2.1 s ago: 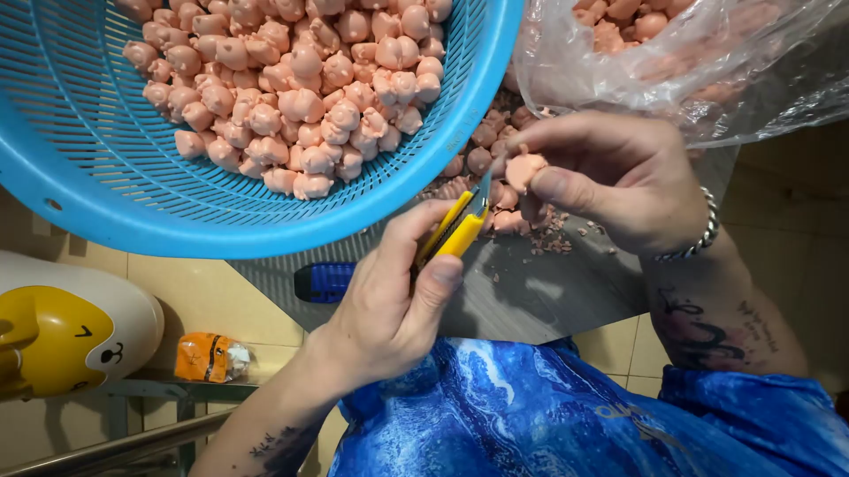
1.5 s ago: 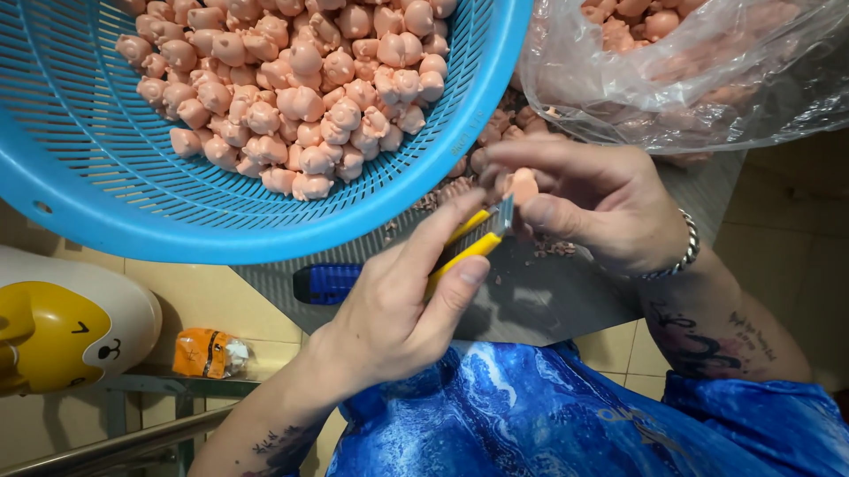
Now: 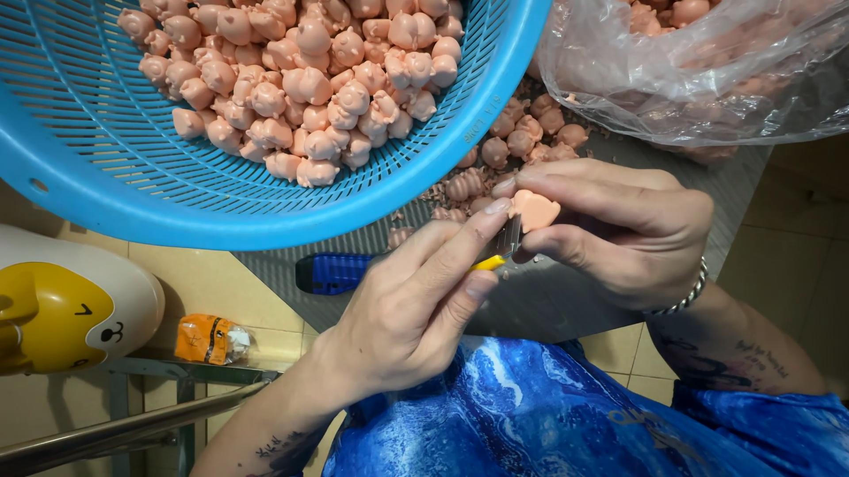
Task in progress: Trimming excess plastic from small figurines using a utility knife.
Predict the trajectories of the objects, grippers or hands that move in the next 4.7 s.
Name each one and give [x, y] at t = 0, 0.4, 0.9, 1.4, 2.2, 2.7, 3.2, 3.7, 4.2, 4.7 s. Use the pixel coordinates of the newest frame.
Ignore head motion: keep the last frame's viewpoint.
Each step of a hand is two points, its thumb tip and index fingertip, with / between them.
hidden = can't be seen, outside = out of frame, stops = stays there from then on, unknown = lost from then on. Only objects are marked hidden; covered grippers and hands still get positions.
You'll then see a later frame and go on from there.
left hand: [489, 281]/[502, 214] [488, 283]/[500, 217] [484, 269]/[485, 200] [492, 275]/[501, 206] [496, 276]/[504, 207] [490, 280]/[503, 210] [478, 286]/[496, 215] stops
right hand: [531, 252]/[529, 182] [531, 256]/[535, 188] [530, 230]/[529, 166] [566, 212]/[532, 164] [571, 212]/[525, 169] [561, 224]/[522, 175] [549, 234]/[517, 180] stops

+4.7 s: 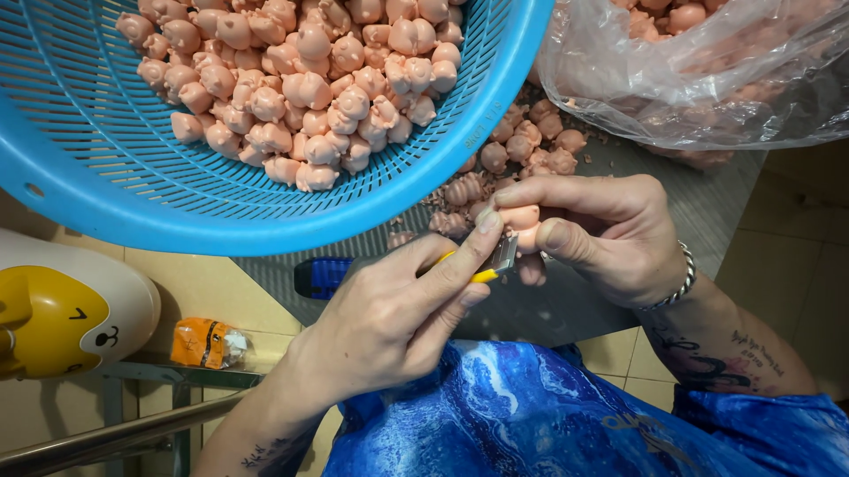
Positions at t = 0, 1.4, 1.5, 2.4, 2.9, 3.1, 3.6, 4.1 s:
yellow utility knife: [490, 265] [461, 262] [462, 265] [442, 247] [392, 275] [397, 275] [481, 265] [479, 259]
pink plastic figurine: [521, 227] [557, 83] [532, 61] [451, 24] stops
pink plastic figurine: hidden [533, 178] [533, 178] [537, 176] [549, 163] [552, 175] [530, 218] [527, 223]
left hand: [477, 292]/[498, 226] [451, 299]/[473, 222] [453, 300]/[477, 225] [439, 277]/[453, 217] [432, 294]/[427, 232] [433, 296]/[432, 236] [481, 290]/[479, 210] [478, 287]/[481, 218]
right hand: [542, 242]/[511, 193] [570, 120]/[582, 22] [556, 79]/outside [538, 207]/[526, 148] [551, 168]/[553, 137] [541, 193]/[538, 144] [543, 246]/[528, 192] [535, 248]/[517, 178]

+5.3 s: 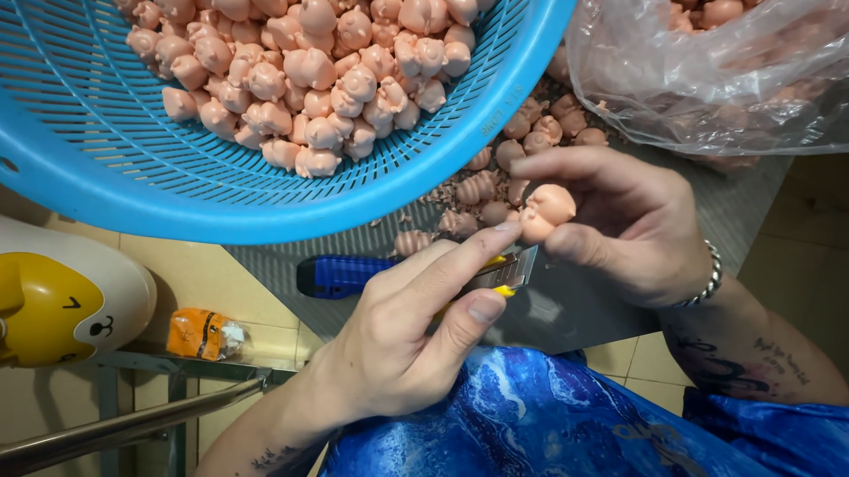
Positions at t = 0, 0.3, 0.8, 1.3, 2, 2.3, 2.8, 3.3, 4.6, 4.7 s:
yellow utility knife: [501, 274] [493, 263] [496, 265] [499, 259] [501, 263] [501, 262] [499, 262] [498, 264] [477, 261] [475, 258]
pink plastic figurine: [545, 212] [547, 212] [540, 212] [536, 218] [534, 222] [532, 221] [529, 224] [527, 226] [575, 164] [582, 141]
left hand: [496, 304]/[509, 231] [489, 293]/[498, 215] [496, 293]/[490, 209] [503, 281]/[496, 203] [496, 282]/[495, 210] [499, 278]/[497, 210] [497, 280]/[496, 210] [491, 284]/[494, 213] [476, 287]/[469, 199] [473, 287]/[467, 196]
right hand: [547, 246]/[528, 170] [546, 254]/[534, 184] [564, 264]/[533, 175] [554, 254]/[528, 180] [550, 257]/[526, 186] [548, 256]/[526, 184] [547, 262]/[518, 190] [545, 264]/[520, 193] [580, 203]/[580, 126] [588, 192]/[593, 100]

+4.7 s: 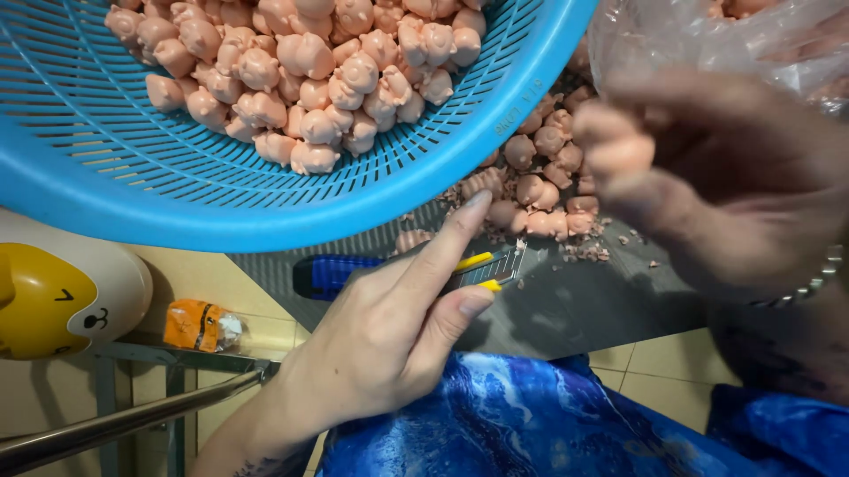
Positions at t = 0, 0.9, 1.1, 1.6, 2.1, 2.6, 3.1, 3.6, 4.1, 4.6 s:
yellow utility knife: [486, 270] [468, 263] [465, 256] [507, 263] [511, 270] [510, 269] [493, 256] [514, 268] [518, 274] [517, 276]
pink plastic figurine: [482, 183] [489, 186] [532, 198] [556, 218] [554, 232] [550, 231] [558, 196] [554, 219] [554, 229] [550, 234]
left hand: [482, 300]/[478, 202] [473, 294]/[469, 209] [466, 286]/[472, 211] [505, 294]/[505, 216] [507, 296]/[513, 224] [506, 293]/[517, 227] [489, 276]/[493, 205] [513, 296]/[511, 211] [515, 299]/[517, 217] [507, 305]/[516, 225]
right hand: [614, 198]/[627, 93] [495, 200]/[502, 165] [519, 226]/[534, 175] [557, 256]/[545, 189] [556, 280]/[545, 199] [552, 279]/[548, 205] [561, 235]/[583, 146] [594, 215]/[542, 180] [592, 226]/[538, 193] [584, 238]/[537, 194]

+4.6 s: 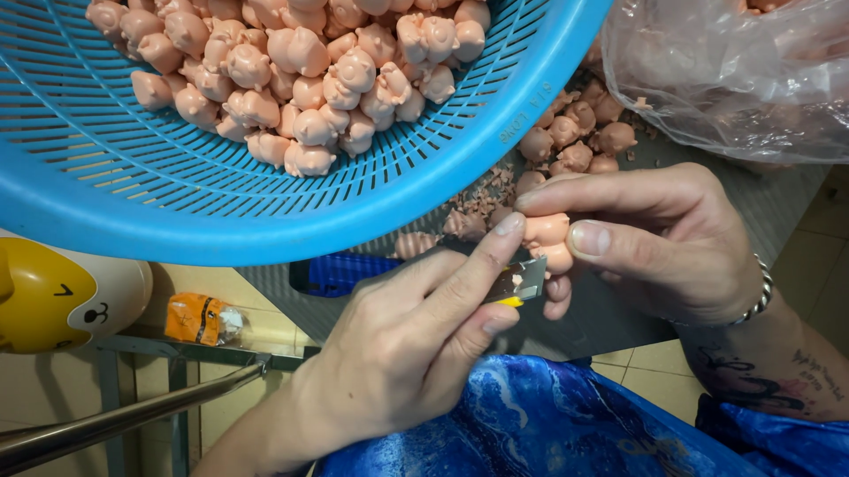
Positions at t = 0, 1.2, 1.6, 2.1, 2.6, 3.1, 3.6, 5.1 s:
yellow utility knife: [513, 286] [498, 284] [466, 278] [453, 271] [470, 275] [491, 268] [539, 258] [523, 248]
pink plastic figurine: [548, 240] [544, 239] [499, 56] [416, 112] stops
pink plastic figurine: [464, 225] [464, 225] [464, 225] [464, 225] [522, 214] [546, 213] [577, 197] [586, 195]
left hand: [503, 315]/[513, 233] [490, 313]/[506, 229] [462, 308]/[462, 217] [448, 301]/[445, 212] [461, 303]/[466, 214] [480, 298]/[505, 215] [535, 290]/[533, 205] [520, 274]/[526, 212]
right hand: [583, 244]/[535, 197] [581, 235]/[530, 194] [646, 177]/[651, 34] [495, 257]/[513, 223] [524, 248]/[539, 173] [560, 245]/[540, 188] [585, 260]/[589, 193] [588, 245]/[603, 169]

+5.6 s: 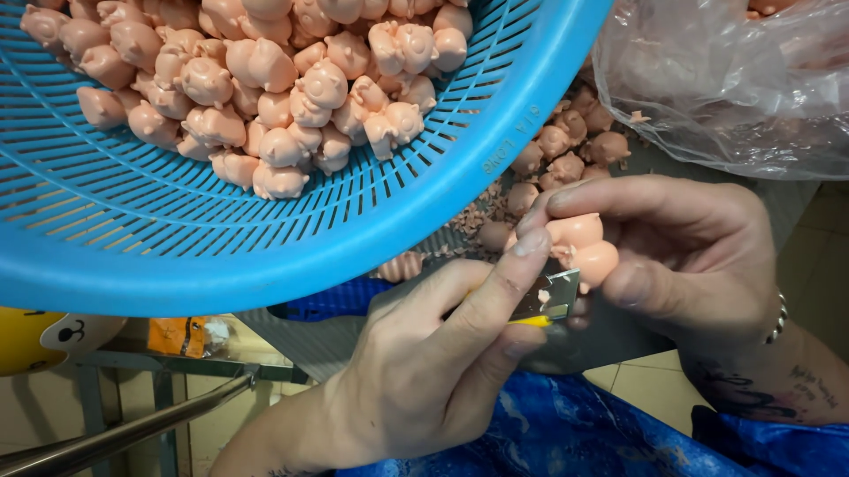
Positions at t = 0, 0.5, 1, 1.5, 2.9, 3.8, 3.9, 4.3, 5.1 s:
yellow utility knife: [541, 302] [545, 305] [543, 304] [544, 306] [538, 303] [536, 304] [535, 304] [534, 298] [488, 349]
pink plastic figurine: [581, 248] [581, 247] [579, 248] [579, 251] [577, 253] [575, 250] [575, 251] [570, 250] [453, 29]
left hand: [536, 329]/[540, 247] [537, 330]/[543, 251] [533, 327]/[542, 256] [535, 331]/[542, 258] [528, 330]/[538, 254] [522, 331]/[538, 252] [524, 332]/[541, 253] [521, 329]/[536, 253] [485, 383]/[488, 276]
right hand: [610, 289]/[570, 204] [612, 279]/[561, 204] [607, 277]/[557, 208] [605, 283]/[552, 211] [595, 289]/[552, 211] [599, 283]/[552, 204] [600, 280]/[550, 205] [589, 280]/[546, 210] [624, 110]/[579, 135]

